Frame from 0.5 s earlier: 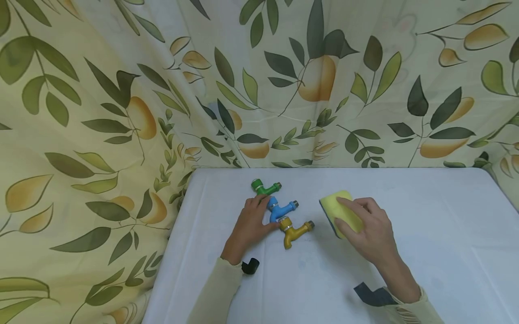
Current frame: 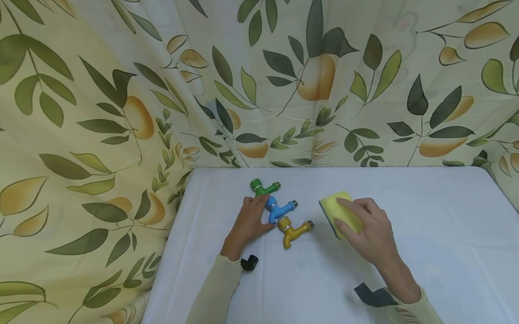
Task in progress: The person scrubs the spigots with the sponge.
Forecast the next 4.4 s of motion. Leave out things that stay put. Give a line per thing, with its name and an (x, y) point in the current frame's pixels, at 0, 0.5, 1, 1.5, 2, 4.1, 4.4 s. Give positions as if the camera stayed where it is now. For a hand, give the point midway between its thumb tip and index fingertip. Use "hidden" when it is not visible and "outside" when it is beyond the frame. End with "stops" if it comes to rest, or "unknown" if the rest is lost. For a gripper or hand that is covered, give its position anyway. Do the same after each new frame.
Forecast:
yellow sponge: (340, 214) (340, 217) (331, 213) (322, 218) (309, 226) (339, 213) (326, 214)
blue spigot: (278, 211) (270, 212) (290, 219) (300, 228) (300, 237) (306, 226) (307, 229)
left hand: (281, 210) (275, 210) (291, 218) (307, 227) (310, 223) stops
right hand: (347, 210) (347, 213) (337, 210) (327, 218) (318, 223) (341, 216) (330, 218)

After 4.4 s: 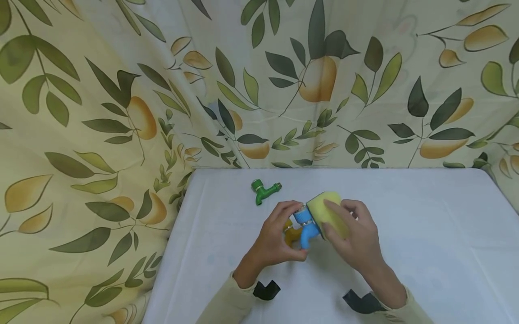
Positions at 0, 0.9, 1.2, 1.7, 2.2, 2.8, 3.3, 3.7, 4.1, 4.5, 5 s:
yellow sponge: (327, 214) (317, 219) (316, 221) (321, 218) (317, 232) (319, 224) (314, 224) (327, 215) (326, 215) (315, 227) (316, 225)
blue spigot: (308, 229) (300, 231) (301, 234) (303, 232) (294, 226) (293, 227) (290, 226) (306, 226) (305, 225) (297, 223) (294, 216)
left hand: (314, 226) (312, 223) (314, 225) (315, 228) (315, 227) (314, 223) (310, 216) (305, 221) (304, 219) (305, 218) (300, 215)
right hand: (331, 218) (325, 219) (324, 219) (325, 225) (324, 234) (324, 225) (325, 220) (332, 212) (328, 216) (325, 219) (318, 229)

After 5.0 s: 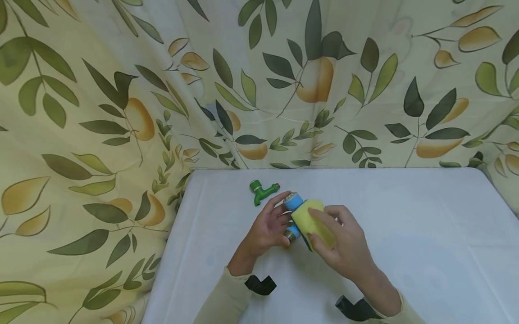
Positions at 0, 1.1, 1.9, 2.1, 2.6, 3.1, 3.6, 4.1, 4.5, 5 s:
yellow sponge: (314, 225) (314, 225) (312, 222) (319, 215) (311, 220) (312, 223) (325, 214) (323, 218) (333, 211) (329, 212)
blue spigot: (293, 216) (296, 230) (290, 207) (292, 208) (289, 205) (291, 202) (289, 206) (292, 214) (305, 224) (304, 229)
left hand: (299, 215) (303, 220) (291, 204) (293, 206) (290, 205) (286, 202) (284, 200) (292, 206) (310, 222) (319, 231)
right hand: (316, 229) (323, 218) (322, 216) (324, 214) (314, 223) (322, 219) (329, 215) (331, 216) (336, 214) (335, 213)

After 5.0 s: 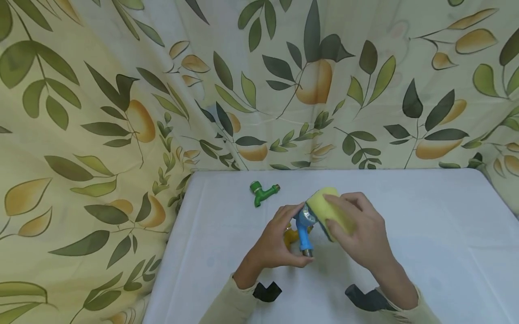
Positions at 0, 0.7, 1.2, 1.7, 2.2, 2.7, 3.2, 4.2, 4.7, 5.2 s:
yellow sponge: (328, 212) (321, 223) (318, 220) (321, 217) (326, 210) (325, 212) (319, 219) (323, 210) (317, 209) (324, 207)
blue spigot: (304, 229) (299, 234) (299, 235) (295, 220) (295, 219) (290, 213) (287, 212) (296, 218) (298, 223) (289, 214)
left hand: (318, 232) (319, 231) (318, 230) (309, 218) (306, 217) (301, 204) (301, 205) (315, 227) (320, 235) (298, 210)
right hand: (335, 214) (329, 216) (324, 219) (326, 215) (330, 211) (331, 211) (328, 213) (331, 204) (324, 207) (334, 203)

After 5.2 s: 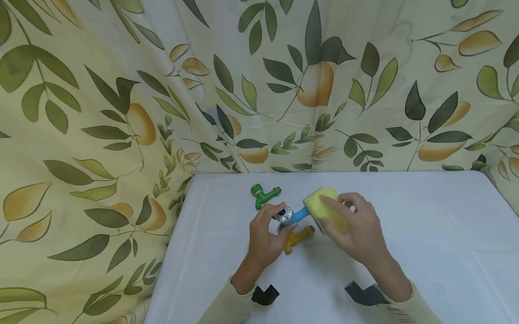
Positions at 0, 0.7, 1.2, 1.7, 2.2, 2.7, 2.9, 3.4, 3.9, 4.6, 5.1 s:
yellow sponge: (326, 211) (331, 213) (334, 215) (336, 217) (342, 215) (346, 220) (345, 222) (342, 224) (345, 225) (346, 226) (333, 223)
blue spigot: (290, 218) hidden hidden hidden (274, 212) stops
green spigot: (264, 196) (264, 196) (264, 196) (264, 196) (264, 196) (264, 196) (264, 196) (264, 196) (264, 196) (255, 196) (270, 208)
left hand: (299, 214) (293, 206) (294, 207) (296, 209) (277, 197) (283, 205) (282, 205) (279, 202) (268, 196) (260, 195) (272, 208)
right hand: (336, 207) (339, 207) (342, 208) (342, 208) (349, 208) (352, 212) (351, 214) (349, 216) (351, 217) (352, 218) (339, 215)

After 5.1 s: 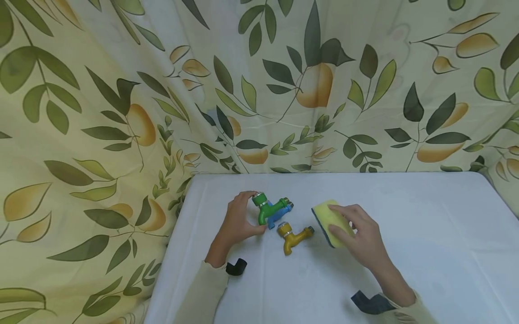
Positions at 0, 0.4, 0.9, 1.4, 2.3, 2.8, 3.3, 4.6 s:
yellow sponge: (332, 223) (324, 219) (318, 223) (310, 231) (324, 231) (323, 229) (323, 221) (319, 236)
green spigot: (269, 208) (292, 223) (300, 229) (296, 228) (297, 229) (302, 231) (307, 237) (296, 229)
left hand: (272, 209) (296, 224) (309, 228) (310, 229) (306, 229) (312, 232) stops
right hand: (338, 215) (328, 216) (325, 221) (322, 228) (334, 225) (330, 226) (326, 226) (325, 236)

